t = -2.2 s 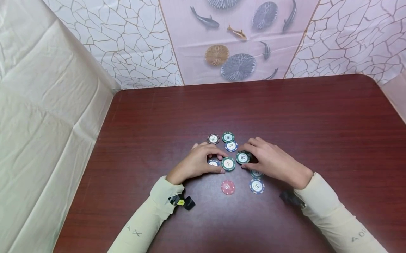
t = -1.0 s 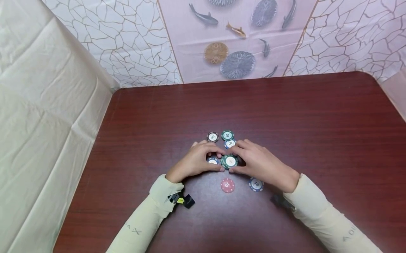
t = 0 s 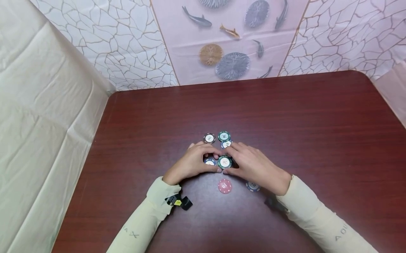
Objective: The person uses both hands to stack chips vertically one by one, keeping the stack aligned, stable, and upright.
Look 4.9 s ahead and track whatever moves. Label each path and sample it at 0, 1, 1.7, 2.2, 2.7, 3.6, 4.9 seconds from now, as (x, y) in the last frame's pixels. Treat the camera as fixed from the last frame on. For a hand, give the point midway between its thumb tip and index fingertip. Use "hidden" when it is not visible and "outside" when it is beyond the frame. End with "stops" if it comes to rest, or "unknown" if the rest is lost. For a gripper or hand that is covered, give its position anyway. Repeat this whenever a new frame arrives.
green poker chip with white center: (253, 170) (253, 170) (253, 170) (254, 170) (254, 167) (245, 159) (225, 162)
right hand: (227, 163) (250, 159) (254, 169) (256, 171) (255, 168) (246, 161) (228, 161)

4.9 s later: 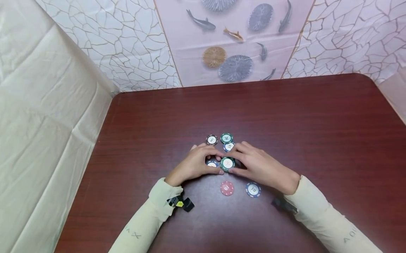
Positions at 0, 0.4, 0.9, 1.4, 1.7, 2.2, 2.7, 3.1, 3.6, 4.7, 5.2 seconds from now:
blue poker chip with white center: (253, 190) (253, 190) (253, 190) (253, 190) (253, 190) (253, 190) (253, 190) (253, 191) (248, 189) (234, 166) (229, 163)
right hand: (230, 163) (229, 163) (232, 160) (247, 157) (256, 167) (255, 188) (255, 191) (254, 191) (249, 190) (234, 166) (229, 162)

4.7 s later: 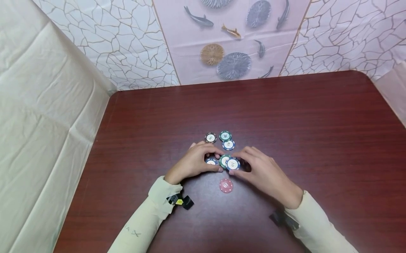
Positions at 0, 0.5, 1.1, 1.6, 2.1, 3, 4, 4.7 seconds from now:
red poker chip: (226, 186) (226, 186) (226, 186) (226, 186) (226, 186) (226, 186) (226, 188) (229, 173)
right hand: (233, 164) (228, 160) (227, 160) (230, 160) (232, 175) (229, 185) (229, 187) (231, 173)

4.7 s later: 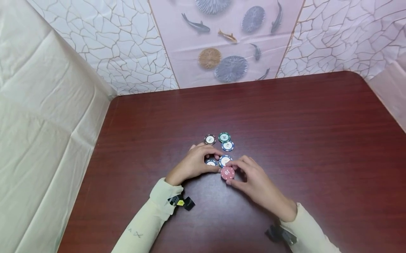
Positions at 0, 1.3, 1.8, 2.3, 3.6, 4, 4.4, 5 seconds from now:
red poker chip: (228, 173) (225, 162) stops
green poker chip with white center: (225, 137) (225, 137) (225, 137) (225, 137) (225, 140) (224, 142) (228, 145) (229, 155)
right hand: (230, 173) (229, 160) (238, 146) (233, 138) (227, 140) (228, 141) (230, 144) (231, 155)

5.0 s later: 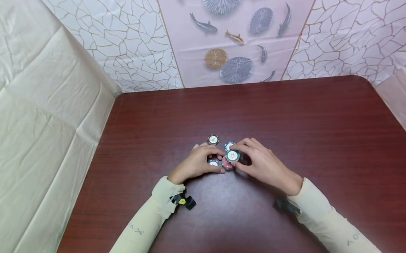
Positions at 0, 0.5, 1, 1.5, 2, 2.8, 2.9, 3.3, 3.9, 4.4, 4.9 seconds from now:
green poker chip with white center: (233, 155) (231, 161) (229, 162) (229, 162) (231, 160) (230, 159) (231, 163) (232, 162) (229, 161) stops
right hand: (235, 156) (234, 160) (231, 161) (231, 157) (236, 148) (233, 159) (232, 160) (233, 163) (230, 161) (236, 146) (234, 146)

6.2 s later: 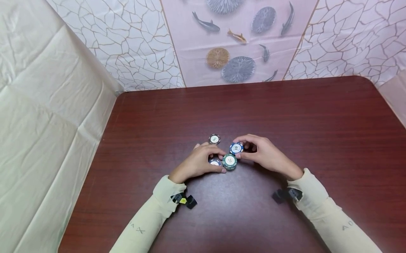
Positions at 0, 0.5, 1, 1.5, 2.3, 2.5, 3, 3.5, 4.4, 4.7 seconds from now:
blue poker chip with white center: (237, 148) (233, 159) (230, 160) stops
left hand: (231, 164) (231, 163) (230, 163) (230, 163) (231, 163) (231, 163) (231, 163) (231, 163) (218, 143) (216, 137)
right hand: (238, 149) (234, 160) (232, 161) (231, 161) (237, 163) stops

